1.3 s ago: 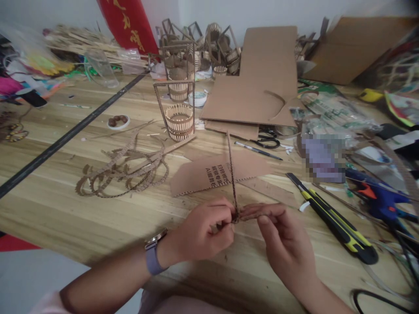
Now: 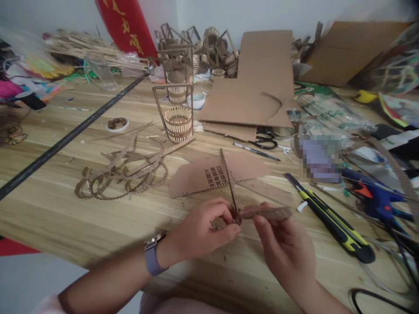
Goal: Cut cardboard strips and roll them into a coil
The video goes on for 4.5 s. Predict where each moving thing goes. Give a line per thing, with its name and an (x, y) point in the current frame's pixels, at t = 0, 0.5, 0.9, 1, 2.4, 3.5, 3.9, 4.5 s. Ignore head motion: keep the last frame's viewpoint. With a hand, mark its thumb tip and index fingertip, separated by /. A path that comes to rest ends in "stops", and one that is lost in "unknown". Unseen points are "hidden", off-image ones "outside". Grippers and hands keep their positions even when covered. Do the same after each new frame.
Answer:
thin corrugated cardboard strip: (234, 206) (235, 214) (232, 214) (232, 215) (234, 217) (237, 220) (235, 219) (235, 223)
left hand: (239, 229)/(230, 232) (238, 232)/(228, 237) (231, 226)/(224, 232) (231, 229)/(223, 235) (235, 231)/(222, 234) (238, 234)/(223, 238) (233, 231)/(223, 237) (232, 230)/(222, 237)
right hand: (253, 216)/(247, 217) (252, 216)/(246, 216) (243, 222)/(240, 224) (246, 220)/(242, 222) (253, 217)/(248, 217) (258, 215)/(251, 214) (251, 216)/(246, 217) (253, 215)/(245, 219)

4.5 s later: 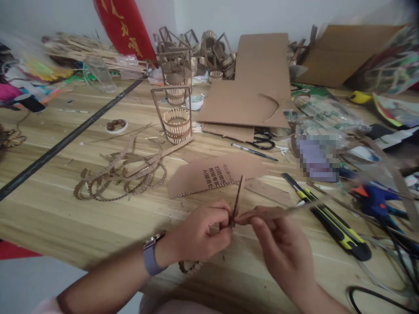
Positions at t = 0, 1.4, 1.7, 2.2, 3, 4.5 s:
thin corrugated cardboard strip: (232, 222) (220, 258) (209, 267) (219, 257) (205, 270) (199, 251)
left hand: (230, 230)/(220, 236) (237, 227)/(225, 229) (230, 226)/(222, 236) (229, 211)/(231, 220) (233, 211)/(237, 221) (229, 204)/(237, 213)
right hand: (250, 214)/(242, 219) (250, 218)/(242, 216) (254, 221)/(242, 220) (242, 226)/(229, 210) (247, 213)/(238, 207) (236, 223)/(238, 234)

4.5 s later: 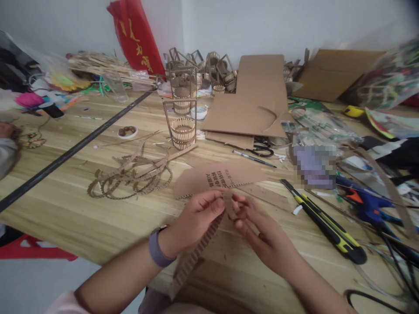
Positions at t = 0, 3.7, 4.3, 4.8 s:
thin corrugated cardboard strip: (203, 242) (161, 172) (157, 175) (157, 175)
printed cardboard piece: (219, 177) (219, 177) (224, 167) (285, 273)
flat wide cardboard strip: (263, 194) (263, 194) (263, 194) (235, 177)
left hand: (230, 200)/(238, 209) (171, 184)/(175, 174) (205, 171)/(203, 174) (228, 224)/(227, 224)

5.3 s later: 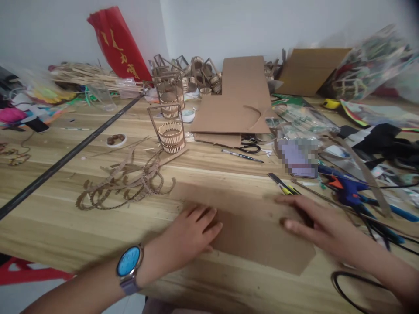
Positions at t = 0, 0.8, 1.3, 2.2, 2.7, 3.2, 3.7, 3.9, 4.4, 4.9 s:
printed cardboard piece: (255, 235) (242, 220) stops
flat wide cardboard strip: (239, 204) (237, 219) (232, 210) (236, 212) (234, 207) stops
left hand: (210, 248)/(217, 225) (210, 239)/(216, 218) (218, 245)/(222, 232) (211, 231)/(219, 214) (212, 230)/(218, 212) (213, 230)/(219, 211) stops
right hand: (284, 216)/(276, 201) (286, 243)/(275, 220) (280, 242)/(275, 223) (288, 239)/(286, 218) (285, 224)/(278, 208) (285, 224)/(279, 207) (284, 225)/(280, 207) (284, 225)/(279, 207) (285, 224)/(280, 207) (286, 223)/(283, 210)

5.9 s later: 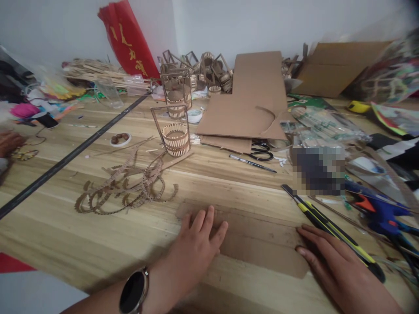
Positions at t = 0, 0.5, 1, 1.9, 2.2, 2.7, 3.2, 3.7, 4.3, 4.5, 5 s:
black and clear pen: (253, 164) (253, 164) (253, 164) (281, 203) (268, 205) (263, 202) (289, 210) (341, 229) (396, 246) (366, 233) (299, 215)
left hand: (218, 246)/(225, 224) (216, 244)/(226, 225) (213, 245)/(228, 227) (230, 245)/(234, 236) (233, 245)/(241, 232) (235, 243)/(246, 230) (236, 244)/(254, 236) (230, 244)/(252, 236) (226, 244)/(252, 237) (228, 244)/(253, 236) (216, 249)/(227, 227)

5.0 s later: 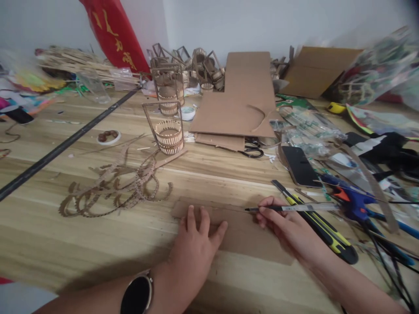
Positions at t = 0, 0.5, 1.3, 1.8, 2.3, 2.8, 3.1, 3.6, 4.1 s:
flat wide cardboard strip: (231, 219) (231, 219) (231, 219) (231, 219) (231, 219) (231, 219) (231, 219) (235, 219) (251, 223)
black and clear pen: (289, 208) (226, 185) (201, 186) (243, 193) (216, 188) (201, 188) (230, 192) (254, 173) (234, 173)
left hand: (212, 244)/(222, 223) (216, 254)/(220, 221) (214, 252)/(219, 215) (216, 254)/(219, 222) (216, 254)/(220, 219) (215, 252)/(220, 218) (212, 251)/(219, 221) (208, 228)/(208, 211) (212, 226)/(216, 222)
right hand: (258, 205)/(261, 208) (204, 194)/(210, 194) (188, 199)/(188, 199) (230, 204)/(234, 208) (201, 198)/(201, 197) (190, 200)/(189, 199) (216, 204)/(218, 206) (261, 184)/(268, 189) (250, 178)/(251, 173)

